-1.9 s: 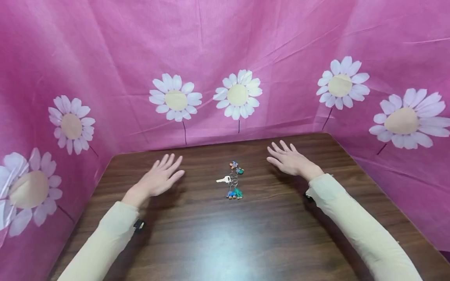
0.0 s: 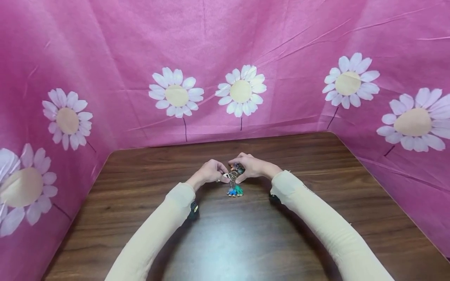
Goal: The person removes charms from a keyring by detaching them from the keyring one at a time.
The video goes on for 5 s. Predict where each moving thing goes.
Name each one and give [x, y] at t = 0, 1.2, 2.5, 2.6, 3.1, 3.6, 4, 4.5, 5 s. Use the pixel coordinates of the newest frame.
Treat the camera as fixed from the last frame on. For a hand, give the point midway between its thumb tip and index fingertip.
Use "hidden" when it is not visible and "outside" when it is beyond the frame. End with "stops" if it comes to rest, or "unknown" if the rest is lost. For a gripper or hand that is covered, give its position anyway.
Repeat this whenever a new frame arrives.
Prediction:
keyring with silver key and green and blue charms: [234, 182] [234, 183] [238, 191] [238, 189] [238, 186] [237, 183] [238, 185] [235, 189] [233, 191]
small orange and blue figure charm: [234, 166] hidden hidden hidden hidden hidden hidden [240, 193] [239, 194]
left hand: [233, 180] [234, 178] [232, 185] [229, 185] [228, 189] [231, 181] [233, 179] [235, 180] [233, 184]
right hand: [236, 174] [240, 183] [236, 202] [239, 199] [243, 193] [242, 186] [244, 187] [242, 185] [242, 190]

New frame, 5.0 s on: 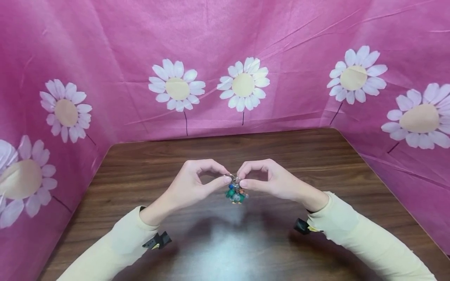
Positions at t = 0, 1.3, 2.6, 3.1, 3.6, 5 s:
small orange and blue figure charm: [241, 190] [239, 190] [239, 193] [234, 191] [229, 189] [241, 192]

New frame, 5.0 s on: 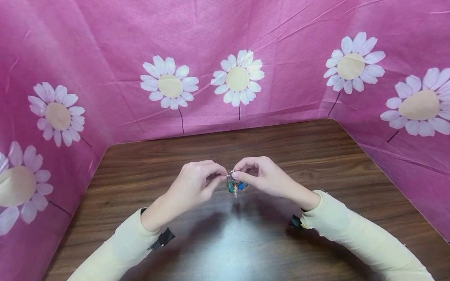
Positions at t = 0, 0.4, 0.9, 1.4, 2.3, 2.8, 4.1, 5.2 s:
keyring with silver key and green and blue charms: [233, 182] [233, 183] [225, 182] [225, 185] [222, 189] [222, 186] [227, 187] [229, 188]
small orange and blue figure charm: [236, 189] [235, 190] [238, 187] [241, 184] [243, 188] [243, 190] [242, 183] [243, 185]
right hand: [237, 178] [237, 177] [233, 186] [240, 178] [232, 189] [232, 184] [233, 175] [233, 179]

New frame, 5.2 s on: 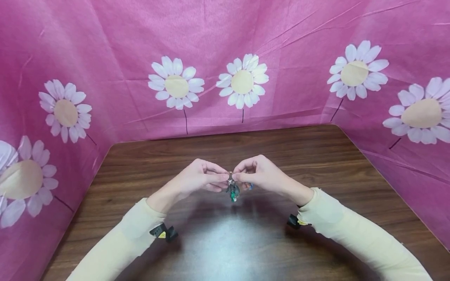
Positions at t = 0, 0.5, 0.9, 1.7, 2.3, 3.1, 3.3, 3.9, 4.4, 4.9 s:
keyring with silver key and green and blue charms: [233, 188] [231, 187] [229, 179] [226, 191] [230, 189] [230, 185] [229, 180] [230, 192] [232, 190] [230, 183]
left hand: [233, 179] [234, 177] [230, 170] [232, 182] [231, 182] [233, 173] [232, 172] [233, 182] [232, 182] [232, 175]

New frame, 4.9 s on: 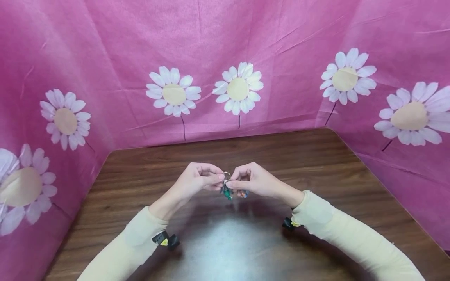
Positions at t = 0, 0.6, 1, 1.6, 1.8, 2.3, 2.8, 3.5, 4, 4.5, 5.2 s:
keyring with silver key and green and blue charms: [227, 187] [228, 199] [226, 198] [230, 186] [231, 185] [230, 190] [228, 192] [228, 183] [228, 185] [227, 190] [211, 199]
small orange and blue figure charm: [242, 194] [244, 197] [242, 195] [243, 189] [242, 189] [247, 190] [244, 192] [241, 183] [242, 184] [244, 178] [266, 171]
left hand: [228, 178] [229, 187] [229, 187] [229, 175] [230, 175] [232, 182] [232, 185] [228, 174] [225, 175] [225, 180] [209, 188]
right hand: [234, 188] [235, 194] [232, 192] [234, 181] [234, 181] [235, 183] [236, 186] [230, 172] [232, 175] [239, 171] [268, 159]

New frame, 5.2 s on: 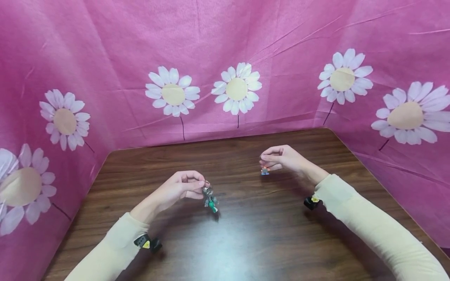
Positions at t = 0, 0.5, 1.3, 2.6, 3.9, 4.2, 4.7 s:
keyring with silver key and green and blue charms: [210, 198] [203, 205] [205, 201] [212, 201] [228, 184] stops
left hand: [208, 187] [201, 194] [205, 192] [211, 192] [230, 173] stops
right hand: [266, 159] [272, 158] [267, 160] [269, 160] [235, 185] [234, 189] [232, 188]

